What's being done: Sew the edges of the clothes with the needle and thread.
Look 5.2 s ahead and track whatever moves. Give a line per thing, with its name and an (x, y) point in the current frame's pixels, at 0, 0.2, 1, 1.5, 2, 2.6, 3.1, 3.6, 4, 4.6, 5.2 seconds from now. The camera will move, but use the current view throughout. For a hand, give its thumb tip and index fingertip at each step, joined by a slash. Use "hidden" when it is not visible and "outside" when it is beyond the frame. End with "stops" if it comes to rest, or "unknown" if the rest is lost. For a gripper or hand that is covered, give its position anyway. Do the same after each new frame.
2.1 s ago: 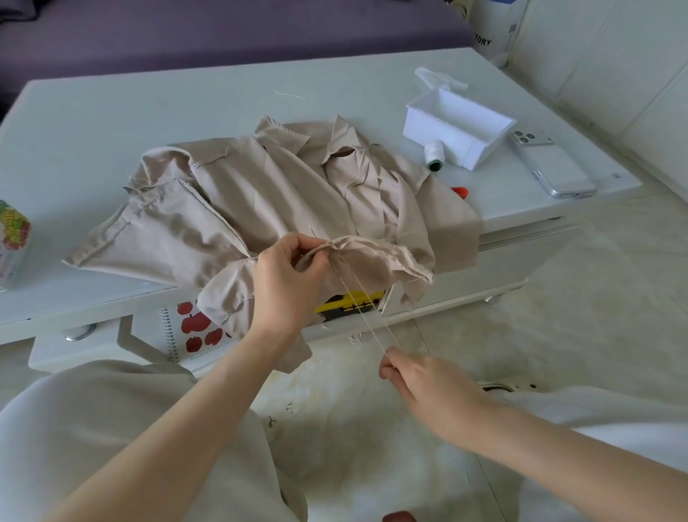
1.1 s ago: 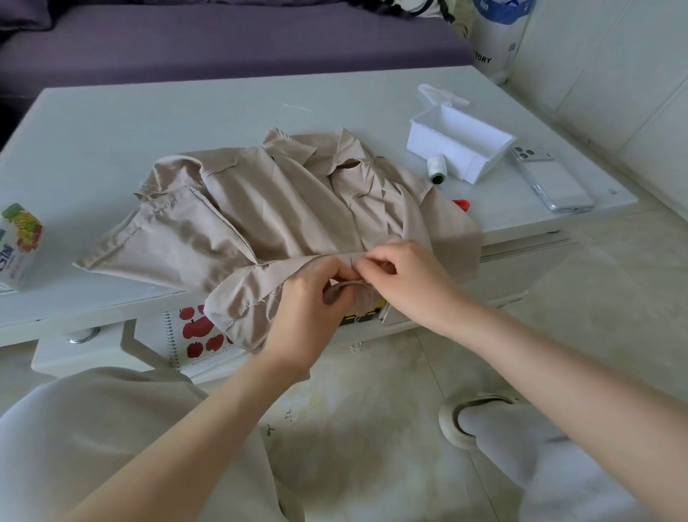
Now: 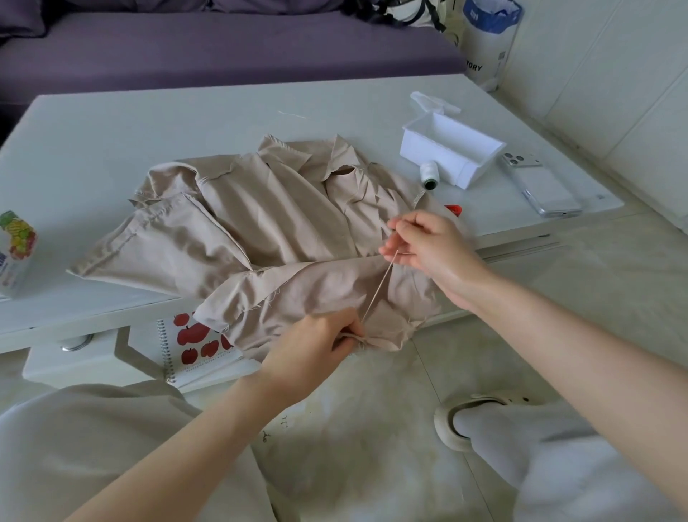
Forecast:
sewing needle with white thread: (391, 223) (416, 241) (440, 317) (463, 249) (430, 272) (391, 302) (362, 307) (366, 309) (379, 291) (376, 292) (367, 301)
left hand: (351, 335)/(357, 337) (350, 339)/(354, 343) (342, 337)/(351, 341) (349, 347)/(346, 349) (352, 339)/(356, 343) (343, 328)/(348, 337) (337, 330)/(350, 332) (276, 338)/(305, 335) (295, 301)/(300, 301) (332, 305)/(329, 309) (334, 306)/(344, 297)
right hand: (398, 223)/(385, 227) (418, 246)/(406, 253) (437, 321)/(446, 347) (448, 247)/(446, 277) (446, 268)/(425, 289) (379, 315)/(398, 324) (359, 334)/(351, 308) (354, 319)/(367, 323) (367, 296)/(384, 311) (365, 295)/(387, 312) (358, 310)/(380, 326)

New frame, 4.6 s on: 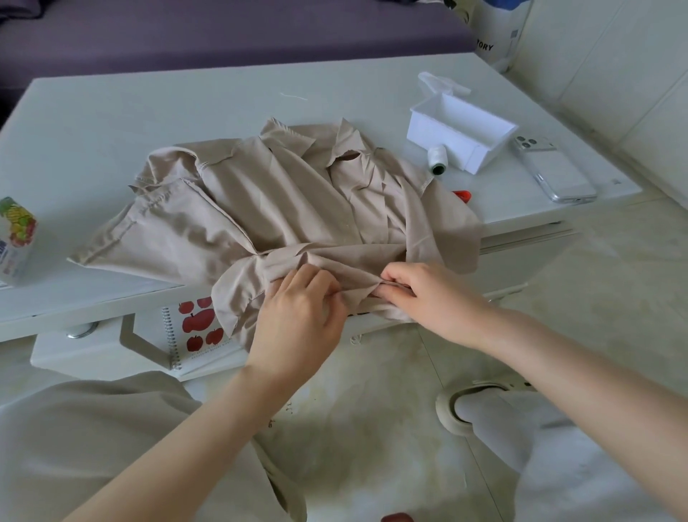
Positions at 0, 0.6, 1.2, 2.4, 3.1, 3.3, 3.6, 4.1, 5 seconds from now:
sewing needle with white thread: (382, 281) (373, 290) (387, 297) (387, 302) (371, 302) (371, 301) (379, 290) (376, 291) (392, 222)
left hand: (337, 294)/(334, 298) (338, 295)/(349, 286) (350, 279)/(351, 291) (361, 310)/(366, 313) (362, 307)/(363, 314) (366, 307)/(366, 316) (365, 303)/(370, 317) (382, 313)/(378, 326) (372, 307)/(354, 321)
right hand: (371, 284)/(393, 302) (363, 299)/(385, 315) (371, 308)/(392, 333) (391, 292)/(383, 307) (375, 301)/(363, 313) (378, 301)/(365, 304) (378, 291)/(377, 284) (374, 294)/(369, 290) (388, 219)/(392, 237)

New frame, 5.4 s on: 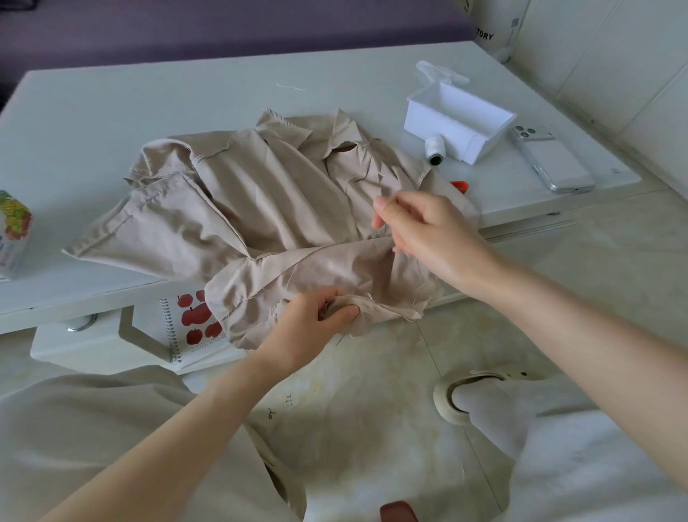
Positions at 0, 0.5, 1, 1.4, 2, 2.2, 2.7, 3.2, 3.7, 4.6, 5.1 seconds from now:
sewing needle with white thread: (380, 196) (354, 312) (351, 392) (370, 404) (340, 302) (346, 328) (343, 356) (385, 286) (355, 295) (397, 254) (401, 261)
left hand: (354, 306)/(350, 313) (353, 302)/(342, 322) (329, 278)/(328, 293) (321, 273)/(320, 285) (333, 285)/(335, 297) (327, 281)/(326, 297) (332, 285)/(326, 303) (333, 292)/(333, 305) (348, 301)/(346, 313) (273, 244)/(270, 232) (249, 263)/(258, 238)
right hand: (372, 196)/(374, 228) (354, 330)/(356, 326) (354, 414)/(358, 423) (398, 408)/(369, 407) (339, 300)/(342, 316) (347, 327)/(346, 346) (334, 366)/(336, 357) (379, 285)/(397, 301) (340, 313)/(351, 310) (393, 254)/(419, 276) (397, 262)/(420, 282)

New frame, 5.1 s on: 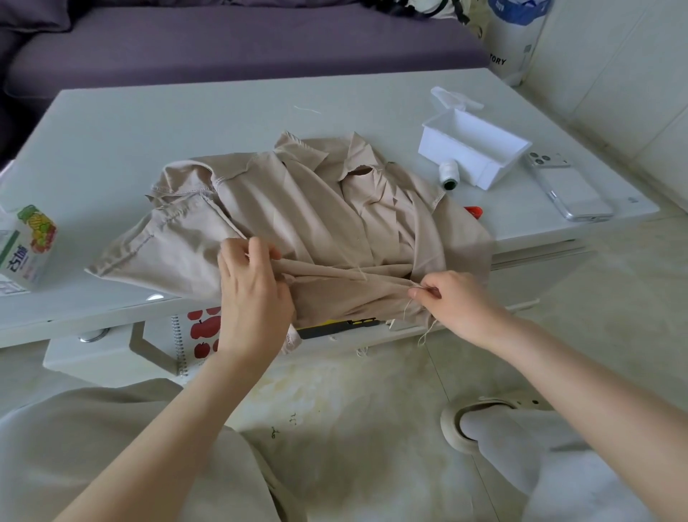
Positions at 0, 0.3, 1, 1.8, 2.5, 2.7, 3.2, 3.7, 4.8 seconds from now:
sewing needle with white thread: (414, 285) (419, 289) (406, 268) (392, 287) (398, 294) (398, 294) (408, 286) (424, 267) (429, 265)
left hand: (263, 283)/(273, 259) (289, 267)/(290, 266) (373, 314)/(360, 299) (347, 278)/(368, 275) (361, 281)/(359, 301) (360, 285)/(353, 307) (320, 302)/(321, 304) (297, 286)/(291, 307) (289, 253)/(288, 248)
right hand: (409, 286)/(433, 308) (416, 291)/(431, 313) (400, 268)/(432, 293) (382, 302)/(426, 317) (390, 305)/(436, 314) (389, 301)/(429, 315) (402, 289)/(440, 308) (420, 266)/(454, 284) (424, 265)/(453, 288)

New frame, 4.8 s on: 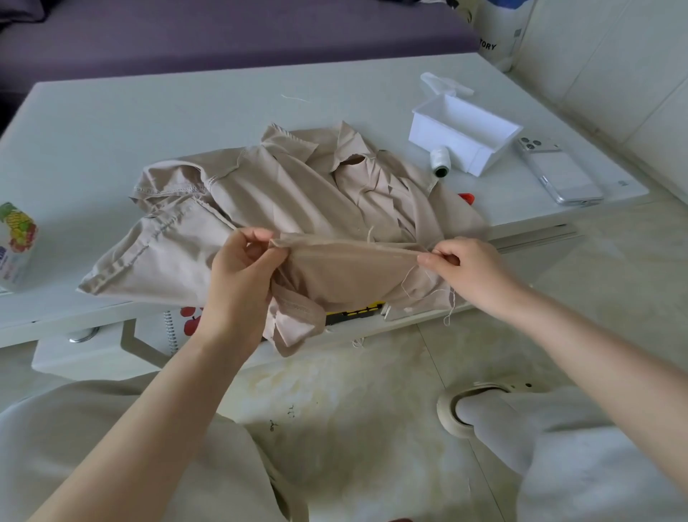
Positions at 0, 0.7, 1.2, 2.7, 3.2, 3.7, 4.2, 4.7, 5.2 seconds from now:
sewing needle with white thread: (421, 253) (403, 247) (387, 259) (367, 304) (355, 299) (361, 301) (375, 245) (365, 291) (364, 279)
left hand: (279, 245)/(277, 239) (253, 239)/(243, 230) (317, 265)/(330, 241) (350, 285)/(351, 299) (343, 283)/(346, 295) (355, 294)/(360, 304) (356, 294)/(360, 302) (356, 305)/(366, 309) (363, 297)/(369, 300)
right hand: (416, 253)/(446, 275) (400, 250)/(396, 258) (379, 259)/(372, 272) (375, 305)/(383, 314) (358, 309)/(343, 297) (351, 306)/(367, 319) (376, 241)/(385, 271) (353, 293)/(350, 309) (362, 282)/(355, 288)

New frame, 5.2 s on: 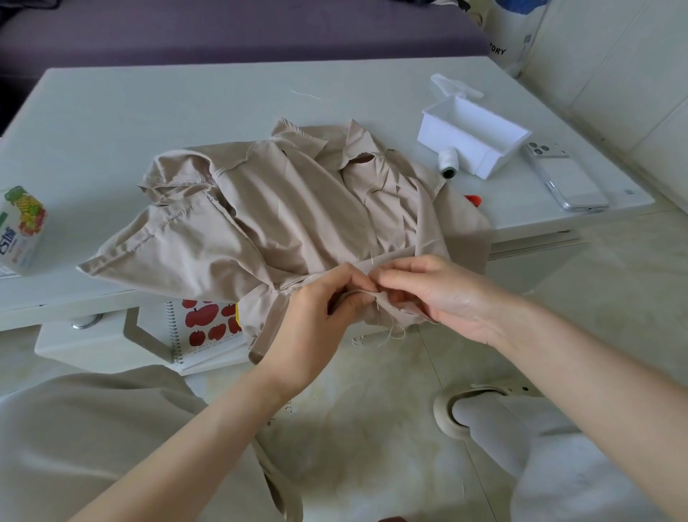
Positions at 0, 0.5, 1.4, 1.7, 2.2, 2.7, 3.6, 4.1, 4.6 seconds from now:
sewing needle with white thread: (371, 276) (446, 223) (522, 286) (552, 288) (463, 291) (375, 291) (363, 304) (361, 304) (367, 297)
left hand: (369, 293)/(375, 296) (354, 306)/(363, 310) (339, 306)/(346, 316) (334, 306)/(344, 315) (346, 305)/(356, 311) (342, 302)/(346, 308) (345, 292)/(349, 312) (350, 289)/(351, 309) (361, 297)/(366, 304)
right hand: (369, 279)/(361, 284) (448, 222)/(446, 229) (529, 299)/(523, 306) (563, 303)/(557, 304) (477, 296)/(465, 294) (384, 280)/(378, 288) (373, 299)/(366, 309) (363, 309)/(355, 320) (367, 306)/(351, 313)

